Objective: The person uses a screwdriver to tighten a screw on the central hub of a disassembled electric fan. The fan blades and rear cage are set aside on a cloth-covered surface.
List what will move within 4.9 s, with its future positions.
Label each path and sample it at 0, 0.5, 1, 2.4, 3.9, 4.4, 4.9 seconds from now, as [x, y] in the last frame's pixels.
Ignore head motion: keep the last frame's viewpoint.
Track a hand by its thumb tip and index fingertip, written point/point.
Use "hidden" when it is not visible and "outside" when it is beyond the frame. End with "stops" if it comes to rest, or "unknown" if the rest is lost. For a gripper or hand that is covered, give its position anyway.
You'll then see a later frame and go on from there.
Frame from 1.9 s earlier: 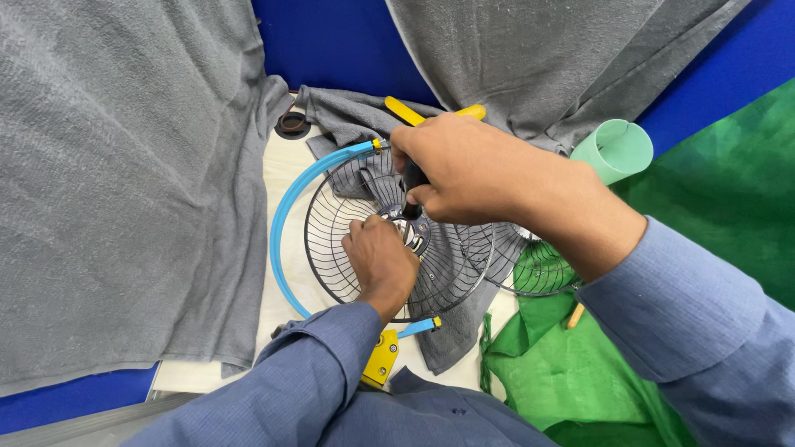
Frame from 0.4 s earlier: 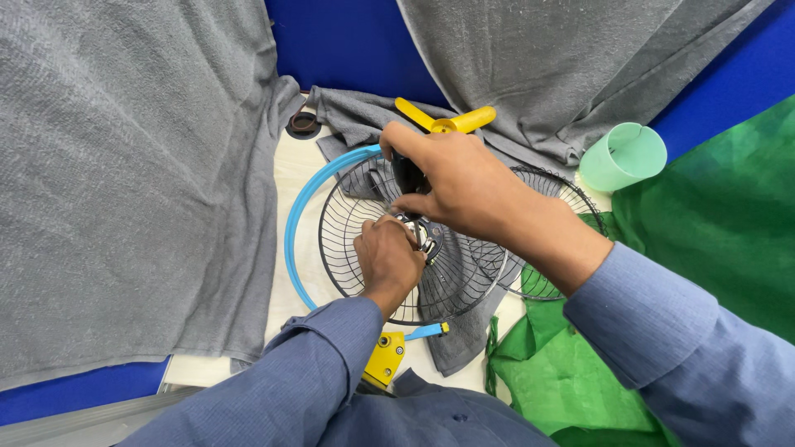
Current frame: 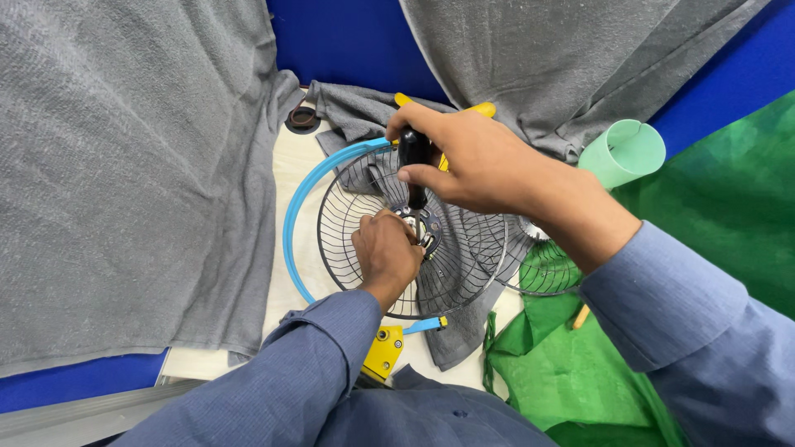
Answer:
black-handled screwdriver: [416, 192] [424, 197] [429, 193] [439, 207] [441, 208] [433, 209] [433, 214]
right hand: [399, 180]/[393, 134] [397, 174]/[423, 145] [432, 181]/[416, 146] [452, 203]/[436, 172] [440, 207]/[438, 173] [427, 204]/[417, 165] [429, 214]/[426, 180]

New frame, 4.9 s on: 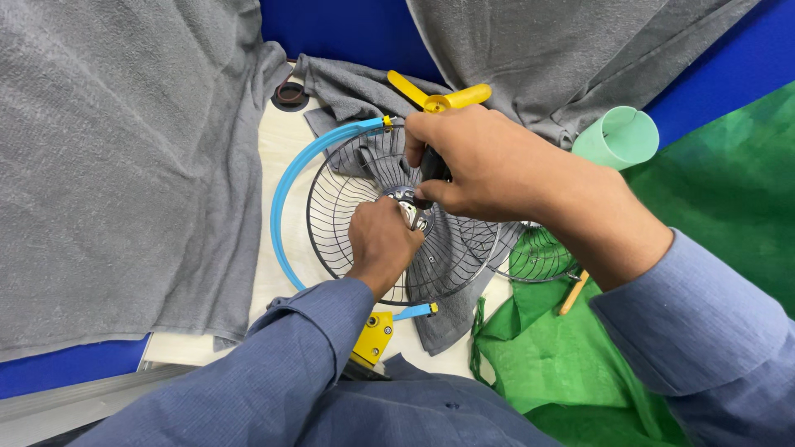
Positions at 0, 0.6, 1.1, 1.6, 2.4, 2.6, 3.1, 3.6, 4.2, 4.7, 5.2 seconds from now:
black-handled screwdriver: [425, 196] [425, 197] [422, 196] [426, 189] [417, 181] [428, 179] [480, 159] [452, 146] [429, 174] [437, 166] [441, 154]
fan body with wire cage, motor hub and blue-yellow stand: [402, 216] [402, 216] [402, 216] [393, 213] [390, 213] [393, 213] [396, 219] [396, 216] [391, 215] [382, 208] [380, 211]
left hand: [418, 235]/[401, 225] [416, 240]/[399, 225] [411, 243]/[398, 222] [408, 235]/[399, 229] [401, 230]/[396, 227] [410, 237]/[395, 229] [410, 241]/[396, 224] [404, 236]/[400, 207] [399, 236]/[401, 208] [388, 229]/[370, 216] [388, 229]/[375, 229]
right hand: [421, 197]/[419, 161] [441, 195]/[418, 162] [424, 199]/[428, 160] [424, 191]/[425, 141] [415, 178]/[416, 141] [433, 175]/[432, 143] [510, 167]/[516, 143] [492, 168]/[457, 149] [441, 202]/[416, 194] [443, 194]/[432, 181] [449, 183]/[437, 172]

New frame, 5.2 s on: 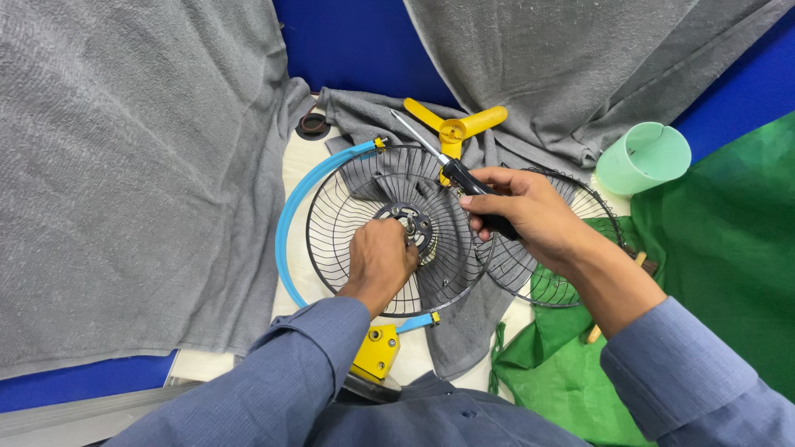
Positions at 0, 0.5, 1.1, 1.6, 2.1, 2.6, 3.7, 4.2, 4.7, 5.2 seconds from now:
black-handled screwdriver: [458, 175] [461, 175] [459, 185] [467, 184] [480, 190] [465, 204] [457, 198] [449, 199] [440, 204] [444, 207]
left hand: [411, 247]/[398, 247] [410, 246]/[401, 242] [415, 246]/[403, 238] [420, 253]/[408, 243] [417, 250]/[406, 239] [418, 247]/[407, 242] [414, 244]/[413, 235] [417, 246]/[413, 236] [418, 249]/[413, 240] [415, 254]/[413, 243]
right hand: [466, 202]/[455, 192] [468, 200]/[458, 193] [483, 190]/[482, 179] [485, 186]/[487, 173] [490, 181]/[504, 148] [465, 202]/[479, 162] [460, 196]/[474, 153] [452, 201]/[459, 157] [445, 209]/[439, 167] [469, 203]/[446, 180]

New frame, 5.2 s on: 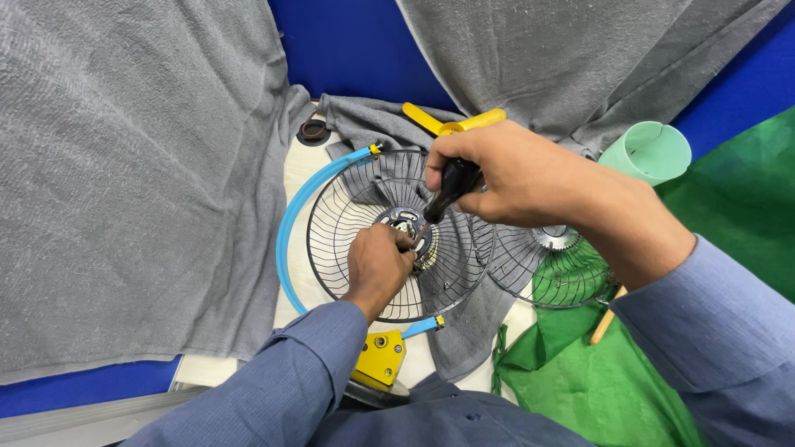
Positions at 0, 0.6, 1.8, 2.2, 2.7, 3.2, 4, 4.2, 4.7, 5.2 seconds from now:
left hand: [412, 256]/[410, 245] [413, 259]/[409, 248] [414, 261]/[410, 246] [415, 258]/[412, 246] [418, 256]/[413, 245] [422, 260]/[412, 249] [419, 265]/[402, 212] [416, 267]/[403, 222] [415, 268]/[377, 204] [416, 268]/[393, 208]
right hand: [461, 203]/[438, 181] [444, 214]/[446, 176] [450, 208]/[445, 177] [458, 215]/[450, 184] [460, 212]/[452, 182] [449, 209]/[449, 173] [451, 209]/[436, 178] [447, 213]/[437, 178] [438, 211]/[459, 169] [436, 231]/[427, 195]

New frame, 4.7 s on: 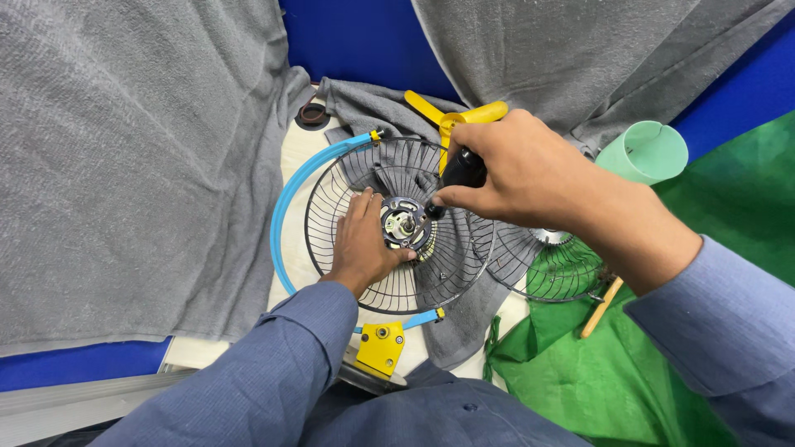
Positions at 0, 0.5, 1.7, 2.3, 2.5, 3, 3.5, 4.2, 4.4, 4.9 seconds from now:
black-handled screwdriver: [440, 202] [436, 210] [433, 212] [439, 215] [435, 215] [427, 214] [424, 209] [410, 197] stops
left hand: [413, 260]/[376, 195] [414, 260]/[393, 199] [416, 254]/[402, 228] [417, 257]/[401, 227] [417, 258]/[402, 227] [411, 253]/[409, 237] [407, 247]/[402, 241] stops
right hand: [442, 201]/[464, 160] [440, 221]/[431, 185] [446, 220]/[435, 185] [436, 211]/[465, 193] [425, 213]/[448, 185] [429, 227]/[424, 200] [438, 212]/[414, 173] [385, 182]/[420, 154] [402, 193]/[397, 145] [413, 189]/[411, 152]

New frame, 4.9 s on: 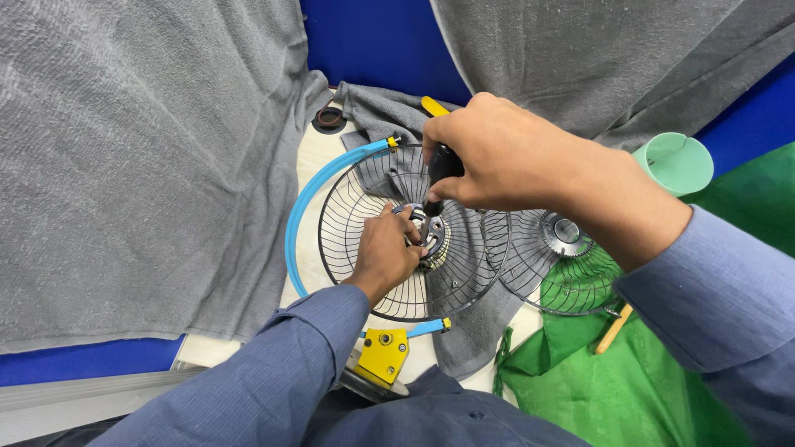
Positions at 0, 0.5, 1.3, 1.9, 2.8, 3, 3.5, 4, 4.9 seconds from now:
black-handled screwdriver: [435, 202] [435, 203] [429, 205] [423, 201] [454, 182] [490, 148] [490, 169] [488, 183] [491, 203]
left hand: [423, 255]/[418, 246] [425, 255]/[414, 249] [428, 252]/[413, 247] [431, 252]/[412, 247] [410, 250]/[409, 232] [410, 249]/[414, 233] [409, 244]/[414, 236] [414, 242]/[423, 239] [428, 253]/[423, 241]
right hand: [437, 197]/[437, 160] [443, 201]/[424, 171] [433, 203]/[421, 185] [439, 193]/[414, 176] [491, 140]/[479, 133] [536, 92]/[521, 90] [535, 120]/[522, 114] [531, 135]/[519, 128] [555, 163]/[526, 187]

